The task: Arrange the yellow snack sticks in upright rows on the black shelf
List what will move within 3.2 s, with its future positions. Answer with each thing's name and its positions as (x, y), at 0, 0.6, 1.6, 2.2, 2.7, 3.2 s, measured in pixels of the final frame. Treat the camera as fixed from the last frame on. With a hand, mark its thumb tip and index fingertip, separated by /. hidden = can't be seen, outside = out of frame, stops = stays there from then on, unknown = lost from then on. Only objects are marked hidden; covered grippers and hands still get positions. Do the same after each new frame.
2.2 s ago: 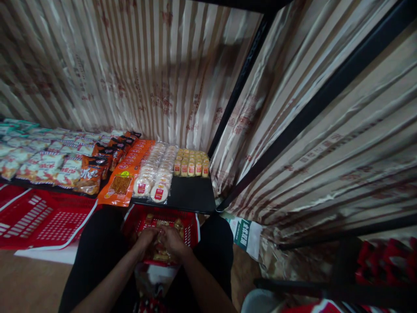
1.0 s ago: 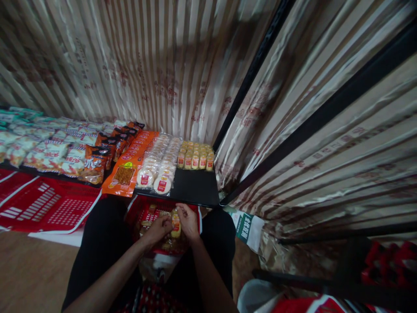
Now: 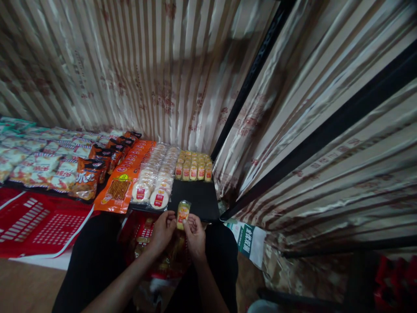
yellow snack stick packet with red label: (183, 214) (186, 201) (183, 185) (180, 179) stops
left hand: (175, 220)/(176, 215) (179, 213)/(182, 207) (182, 199)/(184, 191) (185, 190)/(183, 183) stops
right hand: (184, 220)/(186, 216) (187, 207)/(188, 203) (186, 189)/(185, 187) (183, 183)/(183, 181) stops

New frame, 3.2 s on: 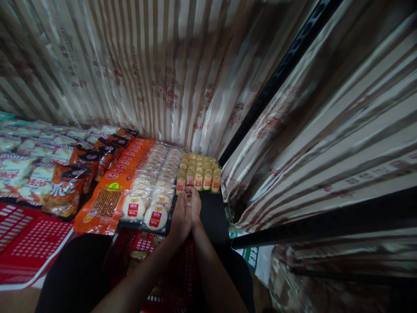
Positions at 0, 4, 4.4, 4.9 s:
yellow snack stick packet with red label: hidden (160, 266) (160, 264) (154, 274)
left hand: (189, 204)/(186, 192) (150, 268)/(153, 263) (154, 269)/(152, 261) (149, 271)/(148, 263)
right hand: (185, 194)/(185, 190) (169, 254)/(166, 256) unknown

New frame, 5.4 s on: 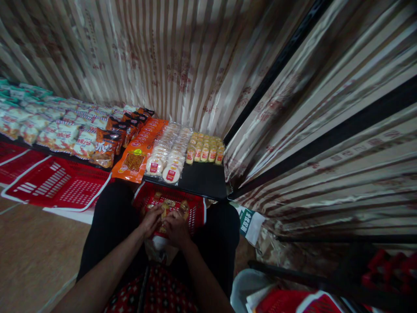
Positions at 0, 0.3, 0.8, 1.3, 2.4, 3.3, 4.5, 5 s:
yellow snack stick packet with red label: (164, 213) (163, 213) (167, 211) (173, 211) (189, 198) (203, 159) (200, 157) (199, 157)
left hand: (165, 209)/(164, 204) (163, 211)/(163, 202) (163, 215)/(164, 204) (170, 215)/(168, 208) (192, 207)/(189, 199) (200, 174)/(198, 166) (201, 169)/(200, 164) (200, 169)/(199, 164)
right hand: (166, 222)/(161, 223) (166, 223)/(161, 223) (176, 217)/(170, 218) (178, 212)/(177, 212) (189, 205)/(192, 199) (206, 162)/(207, 159) (203, 159)/(203, 157) (203, 160)/(202, 158)

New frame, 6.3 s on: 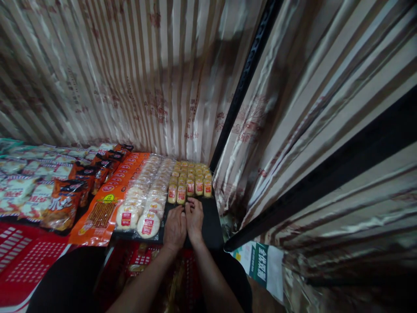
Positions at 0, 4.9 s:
left hand: (182, 214)/(185, 209) (141, 274)/(147, 280)

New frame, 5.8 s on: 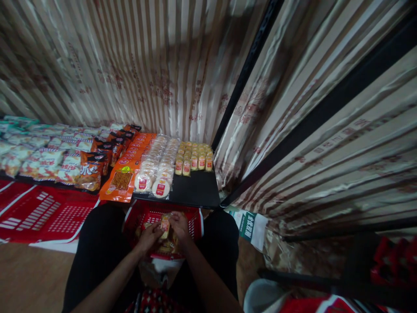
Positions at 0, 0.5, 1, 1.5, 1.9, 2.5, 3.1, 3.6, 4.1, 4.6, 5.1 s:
yellow snack stick packet with red label: (165, 227) (170, 222) (175, 216) (179, 212) (182, 209) (187, 206) (191, 201) (195, 195) (197, 189) (199, 181) (199, 174)
left hand: (167, 228)/(167, 225) (170, 226)/(168, 217) (175, 221)/(172, 217) (179, 217)/(176, 213) (182, 214)/(180, 210) (185, 209)/(183, 209) (190, 203)/(187, 204) (193, 198)/(191, 199) (194, 192)/(193, 192) (195, 185)/(195, 183) (195, 182)/(196, 176)
right hand: (167, 217)/(171, 214) (172, 222)/(174, 217) (179, 217)/(178, 216) (182, 214)/(182, 212) (186, 212)/(185, 209) (191, 210)/(190, 205) (195, 205)/(195, 200) (198, 200)/(198, 195) (200, 195)/(200, 190) (201, 185)/(201, 180) (203, 180)/(202, 175)

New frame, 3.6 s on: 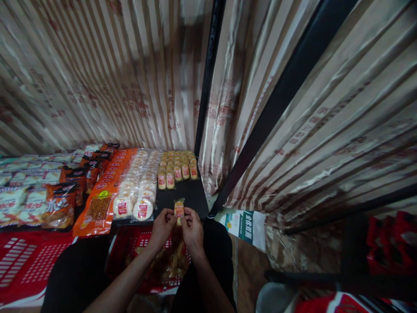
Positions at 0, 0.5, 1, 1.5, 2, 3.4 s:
yellow snack stick packet with red label: (179, 210) (180, 204) (181, 194) (182, 186) (180, 182) (178, 180)
left hand: (176, 215)/(175, 215) (178, 207)/(177, 207) (179, 199)/(179, 196) (179, 195)/(180, 187) (178, 190)/(179, 186) (177, 190)/(181, 186)
right hand: (183, 215)/(183, 209) (184, 209)/(184, 203) (185, 197)/(185, 192) (186, 191)/(186, 185) (184, 190)/(183, 181) (181, 191)/(180, 180)

